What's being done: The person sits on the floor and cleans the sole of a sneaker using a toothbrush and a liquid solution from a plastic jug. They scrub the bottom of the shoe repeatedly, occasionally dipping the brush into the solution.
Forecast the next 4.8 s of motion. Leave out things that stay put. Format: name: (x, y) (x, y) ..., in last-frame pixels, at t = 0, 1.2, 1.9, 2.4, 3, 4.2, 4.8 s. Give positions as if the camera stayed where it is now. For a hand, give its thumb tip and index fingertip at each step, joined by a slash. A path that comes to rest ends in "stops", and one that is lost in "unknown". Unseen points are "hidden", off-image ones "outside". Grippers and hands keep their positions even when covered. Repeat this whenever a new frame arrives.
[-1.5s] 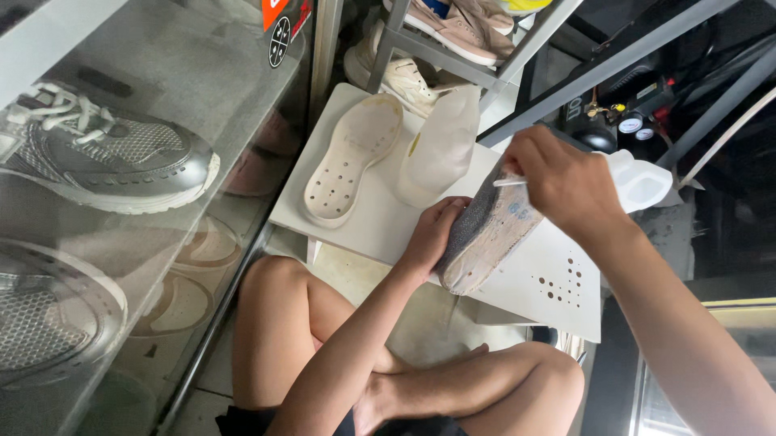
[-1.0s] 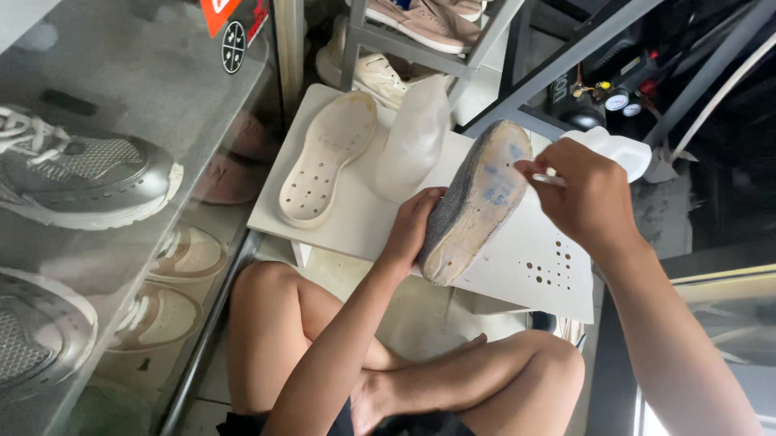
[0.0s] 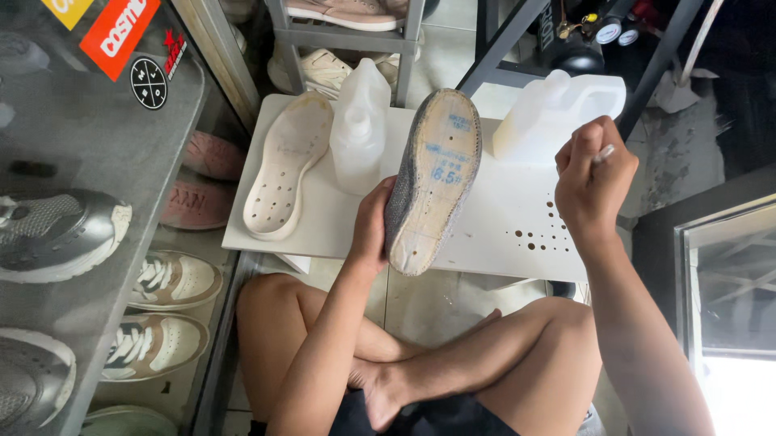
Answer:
small white brush: (599, 157) (523, 213) (518, 224) (509, 197) (493, 199) (522, 206) (500, 195)
left hand: (394, 187)/(406, 204) (389, 190)/(407, 188) (390, 188)/(408, 189) (401, 182)/(419, 182) (392, 185)/(407, 179) stops
right hand: (594, 130)/(576, 165) (538, 177)/(524, 181) (551, 196)/(517, 205) (532, 199)/(508, 189) (551, 225)/(494, 181) (533, 202)/(491, 221) (505, 203)/(488, 203)

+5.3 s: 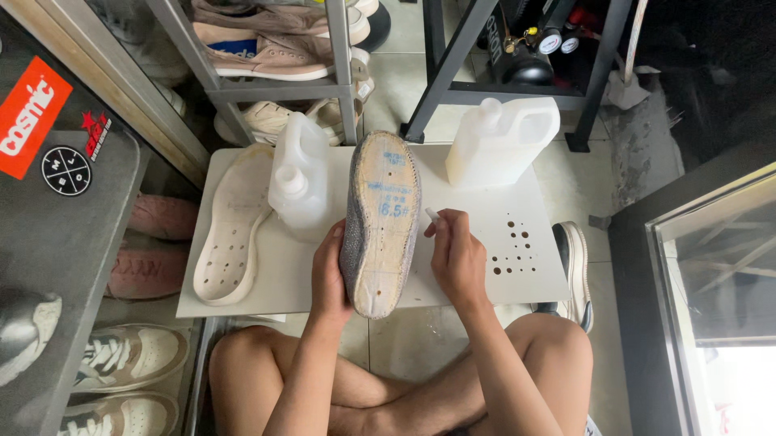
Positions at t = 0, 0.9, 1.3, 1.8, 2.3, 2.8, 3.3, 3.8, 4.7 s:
right hand: (446, 231)/(440, 226) (458, 223)/(445, 227) (428, 230)/(436, 229) (445, 229)/(446, 226) (447, 227)/(444, 227) (421, 227)/(434, 226) (439, 224)/(437, 214) (428, 229)/(423, 222) (431, 230)/(436, 224)

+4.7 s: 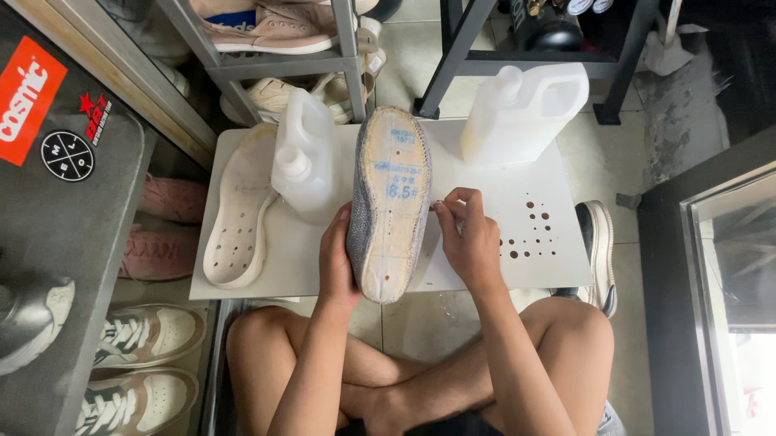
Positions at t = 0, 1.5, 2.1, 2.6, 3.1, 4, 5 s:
small white brush: (445, 211) (438, 225) (438, 214) (450, 218) (452, 222) (444, 222) (454, 214)
right hand: (444, 214)/(449, 208) (453, 212)/(449, 216) (451, 212)/(438, 200) (439, 213)/(437, 197) (436, 215)/(434, 211) (460, 214)/(448, 212) (468, 208)/(450, 201)

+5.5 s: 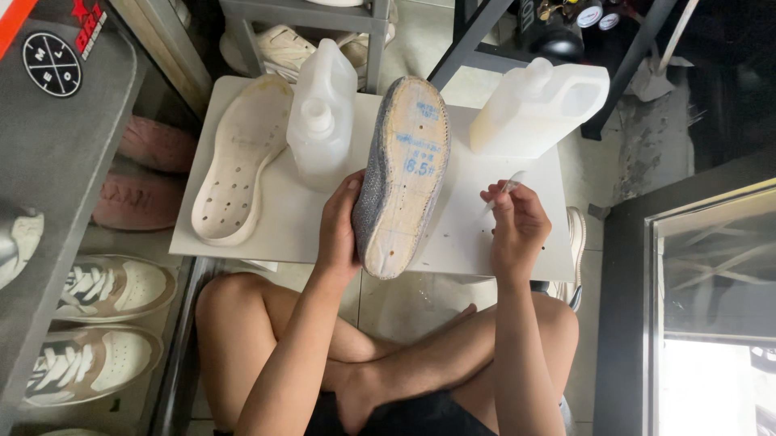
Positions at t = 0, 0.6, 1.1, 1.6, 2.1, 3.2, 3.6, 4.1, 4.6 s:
small white brush: (501, 196) (486, 182) (496, 179) (494, 184) (473, 186) (497, 194) (494, 179) (505, 196) (441, 189)
right hand: (504, 199)/(501, 192) (480, 202)/(481, 195) (495, 202)/(490, 178) (489, 214)/(500, 178) (477, 201)/(468, 194) (492, 200)/(478, 221) (494, 206)/(483, 184) (480, 227)/(486, 185) (428, 206)/(429, 188)

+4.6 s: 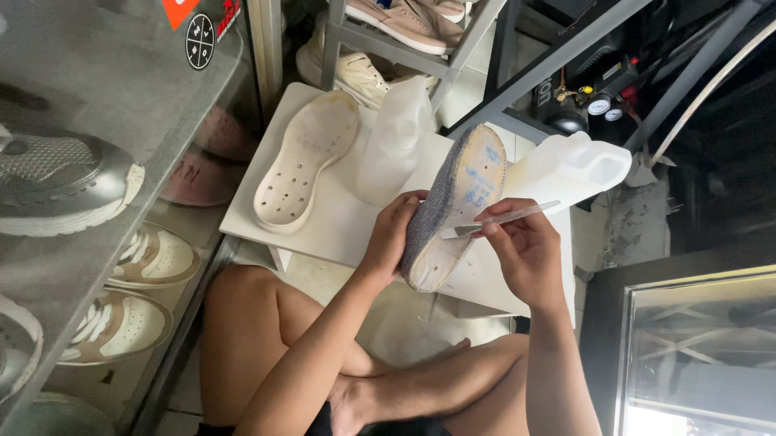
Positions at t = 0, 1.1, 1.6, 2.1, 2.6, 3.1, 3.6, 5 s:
grey knit sneaker without outsole: (453, 207) (455, 208) (454, 207) (453, 210) (454, 208) (454, 209) (455, 209) (507, 222)
small white brush: (500, 219) (497, 266) (501, 305) (565, 243) (545, 234) (542, 218) (530, 249) (590, 235)
left hand: (416, 205)/(431, 201) (415, 206)/(431, 201) (415, 205)/(433, 207) (414, 205)/(429, 201) (416, 205)/(429, 202) (416, 205)/(431, 201) (415, 207)/(430, 203) (456, 242)/(467, 209)
right hand: (486, 231)/(488, 217) (481, 277)/(481, 271) (483, 312)/(478, 302) (571, 246)/(559, 247) (581, 231)/(538, 254) (542, 223)/(537, 211) (511, 247)/(525, 250) (485, 277)/(594, 230)

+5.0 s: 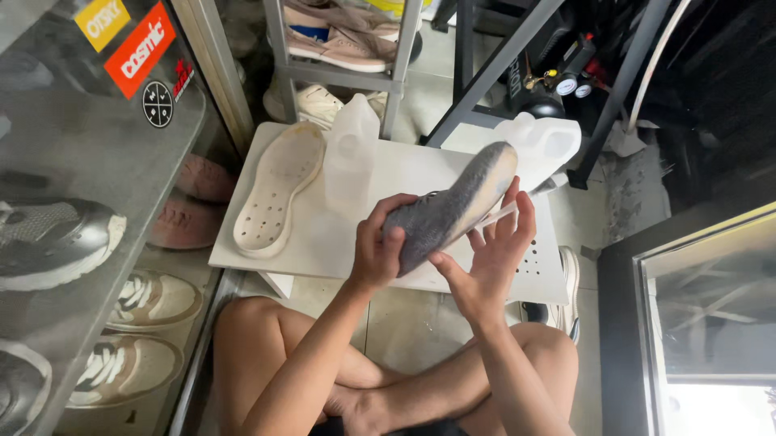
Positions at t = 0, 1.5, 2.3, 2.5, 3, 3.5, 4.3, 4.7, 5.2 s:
grey knit sneaker without outsole: (449, 210) (418, 236) (399, 238) (401, 236) (396, 235) (392, 240) (413, 244) (410, 242) (425, 249)
small white brush: (515, 205) (700, 203) (629, 223) (627, 218) (617, 221) (622, 215) (635, 191) (582, 212) (570, 228)
left hand: (401, 236)/(415, 205) (466, 270)/(488, 211) (442, 219)/(525, 216) (437, 220)/(517, 214) (432, 214)/(517, 210) (442, 226)/(535, 221) (445, 233)/(535, 238) (456, 291)/(487, 211) (477, 279)/(494, 231)
right hand: (427, 262)/(523, 200) (646, 286)/(616, 268) (549, 261)/(542, 267) (542, 259)/(543, 265) (531, 264)/(537, 267) (550, 262)/(544, 274) (592, 268)/(573, 283) (525, 286)/(532, 212) (511, 273)/(527, 231)

